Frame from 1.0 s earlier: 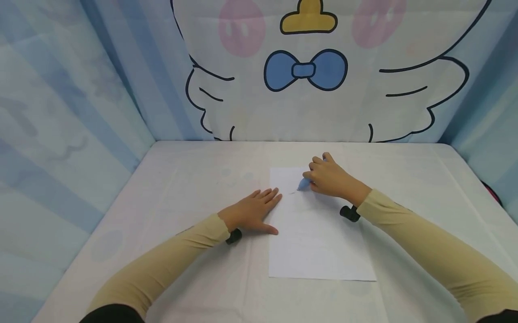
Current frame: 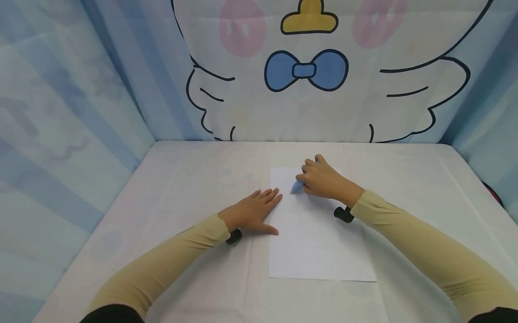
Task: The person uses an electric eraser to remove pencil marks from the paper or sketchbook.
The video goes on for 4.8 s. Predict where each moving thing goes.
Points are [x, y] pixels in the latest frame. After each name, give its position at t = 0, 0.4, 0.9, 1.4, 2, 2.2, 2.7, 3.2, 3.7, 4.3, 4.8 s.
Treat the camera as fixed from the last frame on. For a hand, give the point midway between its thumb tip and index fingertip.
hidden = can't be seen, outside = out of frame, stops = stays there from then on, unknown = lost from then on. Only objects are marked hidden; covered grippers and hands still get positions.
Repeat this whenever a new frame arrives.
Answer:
blue electric eraser: [299, 186] [299, 185] [301, 187] [303, 187] [303, 185] [302, 184] [300, 190] [303, 203] [313, 201] [317, 199] [317, 200]
right hand: [302, 184] [302, 185] [304, 184] [306, 183] [306, 184] [306, 184] [303, 187] [305, 200] [316, 198] [319, 198] [321, 198]

